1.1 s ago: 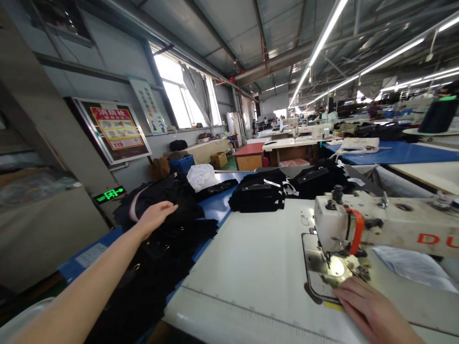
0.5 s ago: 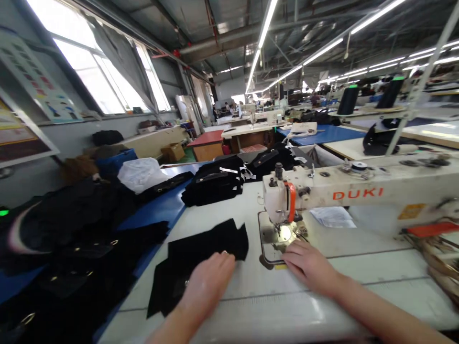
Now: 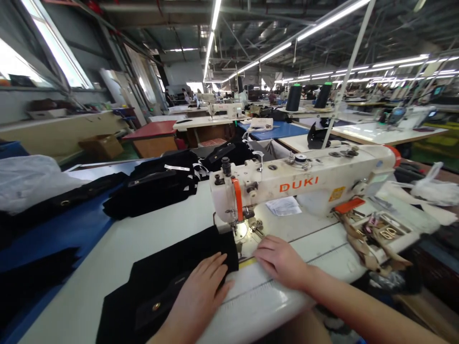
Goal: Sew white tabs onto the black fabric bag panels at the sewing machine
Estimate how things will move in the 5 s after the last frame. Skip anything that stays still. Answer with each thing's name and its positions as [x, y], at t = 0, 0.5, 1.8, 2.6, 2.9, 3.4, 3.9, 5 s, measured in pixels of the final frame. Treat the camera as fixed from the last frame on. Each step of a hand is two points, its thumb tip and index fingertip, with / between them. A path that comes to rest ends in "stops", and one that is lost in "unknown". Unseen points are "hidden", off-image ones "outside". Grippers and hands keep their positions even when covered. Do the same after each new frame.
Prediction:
black fabric bag panel: [171, 285] [174, 281] [174, 281] [174, 281] [174, 281] [174, 281] [174, 281] [184, 263]
white fabric tab: hidden [284, 207] [228, 269] [235, 254] [226, 250] [230, 246] [231, 246] [210, 238]
left hand: [228, 281]/[229, 271] [226, 269]/[226, 246] [219, 269]/[226, 263] [231, 264]/[237, 256] [225, 254]/[232, 253] [228, 253]/[233, 257] [227, 253]/[235, 253] [234, 251]/[238, 237]
right hand: [259, 258]/[254, 261] [289, 210]/[288, 213] [236, 260]/[235, 261] [232, 246]/[230, 252] [246, 259]/[237, 259] [244, 272]/[239, 267] [244, 267]/[240, 266] [243, 241]/[242, 242]

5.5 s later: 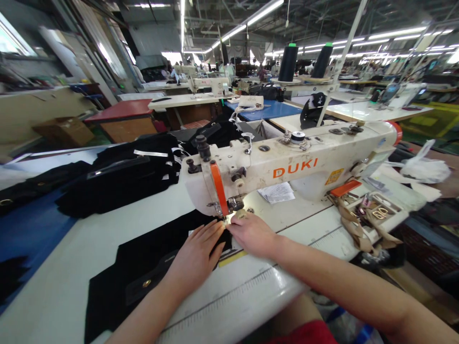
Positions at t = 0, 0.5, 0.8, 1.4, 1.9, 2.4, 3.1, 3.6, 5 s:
black fabric bag panel: [158, 268] [159, 259] [157, 263] [110, 309] [109, 157] [119, 161] stops
white fabric tab: [192, 233] [191, 227] [185, 241] [172, 271] [138, 140] hidden hidden hidden hidden
black fabric bag panel: [11, 274] [11, 274] [11, 274] [11, 274] [11, 274] [11, 274] outside outside [139, 290]
left hand: [223, 243]/[227, 227] [222, 236]/[224, 222] [219, 240]/[221, 224] [102, 343]/[133, 298] [114, 166]/[107, 159] outside outside [134, 300]/[156, 269] [212, 265]/[211, 237]
right hand: [231, 232]/[230, 232] [231, 231]/[233, 233] [234, 232]/[233, 234] [232, 246]/[228, 250] [232, 243]/[230, 250] [233, 250]/[225, 254] [233, 251]/[226, 253] [233, 247]/[228, 251] [285, 197]/[283, 200]

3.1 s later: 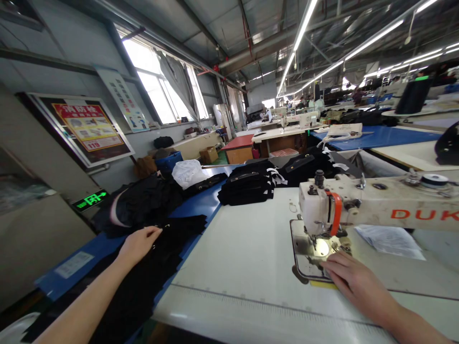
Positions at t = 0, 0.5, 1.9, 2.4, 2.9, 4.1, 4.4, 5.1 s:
black fabric bag panel: [166, 235] [223, 266] [265, 253] stops
white fabric tab: hidden hidden [393, 238] [394, 243] [311, 273] [281, 244] [294, 250] [304, 249]
left hand: [160, 228]/[160, 233] [255, 261]/[265, 249] [302, 272]/[303, 248] [298, 278]/[300, 254] [313, 274]/[310, 267] [282, 245]/[279, 247] [295, 246]/[290, 252] [303, 252]/[307, 248]
right hand: [327, 270]/[318, 269] [327, 266]/[321, 268] [404, 244]/[400, 248] [396, 246]/[391, 249] [319, 276]/[321, 284] [315, 303]/[305, 279] [314, 297]/[306, 277] [317, 289]/[310, 275]

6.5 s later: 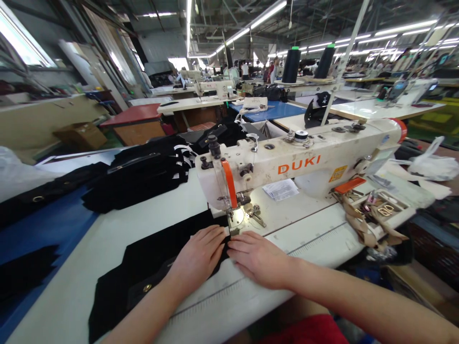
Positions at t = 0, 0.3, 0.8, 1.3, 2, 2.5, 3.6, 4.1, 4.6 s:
black fabric bag panel: [158, 272] [158, 274] [166, 272] [170, 258] [170, 257] [170, 259] [155, 281] [101, 240] [127, 166]
white fabric tab: [224, 231] [222, 233] [229, 230] [202, 226] [203, 225] [202, 226] hidden hidden hidden
left hand: [221, 245]/[227, 235] [221, 249]/[228, 234] [228, 247]/[232, 231] [228, 237]/[233, 224] [227, 237]/[234, 223] [228, 238]/[234, 223] [213, 259]/[214, 232] [68, 252]/[82, 238] [148, 201]/[142, 191]
right hand: [233, 265]/[227, 257] [233, 256]/[230, 254] [238, 233]/[238, 234] [237, 227]/[237, 227] [237, 229]/[238, 230] [237, 229]/[239, 231] [241, 229]/[238, 232] [240, 237]/[236, 241] [241, 234]/[235, 240]

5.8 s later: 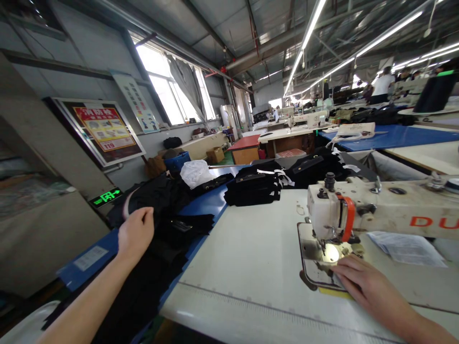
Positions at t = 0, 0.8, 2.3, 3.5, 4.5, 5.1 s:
black fabric bag panel: [192, 241] [280, 262] [275, 252] [272, 258] stops
white fabric tab: hidden hidden [378, 254] [316, 253] [319, 255] [322, 255]
right hand: [338, 274]/[329, 273] [338, 265]/[332, 267] [397, 259]/[388, 259] [331, 261]/[324, 254] [332, 294]/[323, 286] [333, 294]/[323, 285]

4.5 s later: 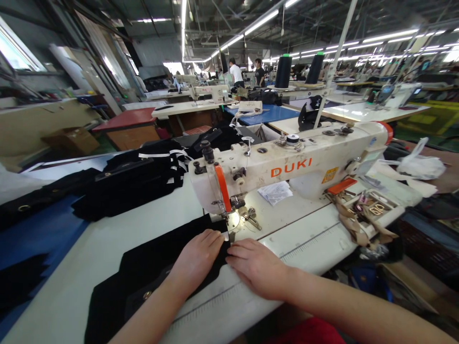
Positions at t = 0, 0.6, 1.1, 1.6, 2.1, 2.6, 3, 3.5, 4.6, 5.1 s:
black fabric bag panel: [158, 279] [158, 279] [158, 278] [164, 273] [168, 264] [168, 264] [168, 258] [145, 296] [120, 173] [120, 173]
white fabric tab: [222, 236] [223, 235] [222, 236] [224, 231] [198, 231] [198, 231] [197, 240] [195, 255] [138, 159] [138, 159]
left hand: [216, 243]/[224, 245] [218, 244]/[226, 243] [218, 247]/[226, 241] [223, 249]/[229, 233] [225, 242]/[230, 227] [224, 241]/[229, 226] [224, 232]/[225, 219] [183, 306]/[177, 261] [42, 299]/[39, 275] outside
right hand: [233, 269]/[226, 266] [234, 268]/[226, 264] [233, 255]/[227, 253] [233, 238]/[234, 237] [233, 231]/[234, 232] [234, 232]/[234, 233] [235, 230]/[237, 233] [238, 240]/[233, 244] [237, 248]/[230, 253] [237, 247]/[233, 253]

